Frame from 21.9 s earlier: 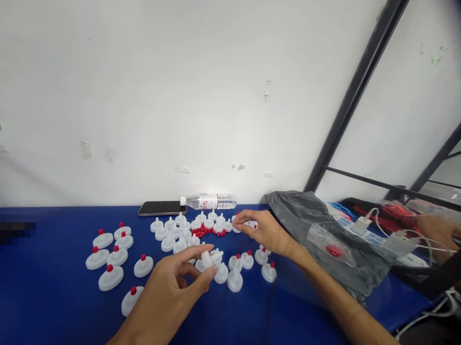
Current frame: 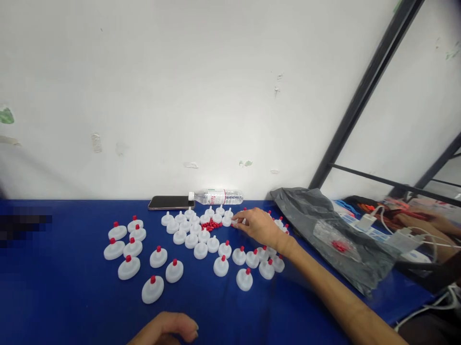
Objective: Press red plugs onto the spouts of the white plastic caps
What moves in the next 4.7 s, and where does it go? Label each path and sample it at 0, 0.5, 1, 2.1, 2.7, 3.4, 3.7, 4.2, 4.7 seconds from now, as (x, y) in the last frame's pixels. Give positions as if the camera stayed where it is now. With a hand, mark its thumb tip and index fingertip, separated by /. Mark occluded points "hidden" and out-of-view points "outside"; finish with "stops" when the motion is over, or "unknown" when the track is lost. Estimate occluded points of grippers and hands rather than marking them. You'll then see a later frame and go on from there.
white plastic spout cap: (200, 250) (204, 241) (201, 250) (201, 257) (202, 251) (203, 244) (204, 244) (202, 247) (230, 222)
right hand: (235, 225)/(233, 223) (233, 227)/(231, 226) (236, 228)/(233, 227) (233, 221)/(232, 221) (221, 239)/(218, 239) (216, 250)/(207, 250) (223, 256)/(205, 251) (216, 265)/(202, 255) (231, 221)/(230, 222)

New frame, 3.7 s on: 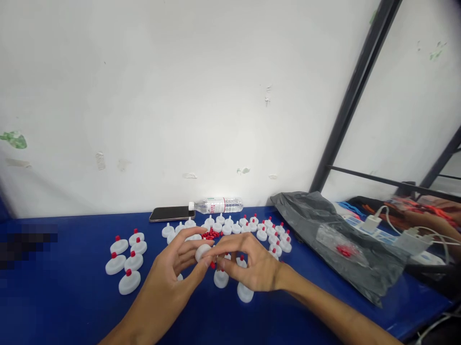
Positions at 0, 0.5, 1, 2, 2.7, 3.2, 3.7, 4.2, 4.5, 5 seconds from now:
white plastic spout cap: (204, 254) (202, 257) (230, 230) hidden hidden hidden hidden hidden hidden hidden
white plastic spout cap: (213, 255) (213, 255) (213, 255) (202, 254) (201, 249) (201, 249) (203, 252) (203, 251) (203, 254) (188, 241)
left hand: (211, 253)/(203, 232) (214, 262)/(207, 236) (203, 261)/(211, 238) (204, 260)/(209, 240) (203, 256)/(206, 237) (204, 258)/(209, 237) (204, 260)/(206, 239) (203, 260)/(210, 238) (209, 267)/(210, 241) (199, 244)/(202, 230)
right hand: (220, 265)/(202, 261) (213, 275)/(199, 265) (228, 229)/(228, 230) (222, 244)/(204, 250) (226, 232)/(222, 234) (226, 241)/(226, 243) (214, 241)/(209, 239) (208, 255)/(205, 251) (208, 262)/(201, 263) (189, 252)/(188, 250)

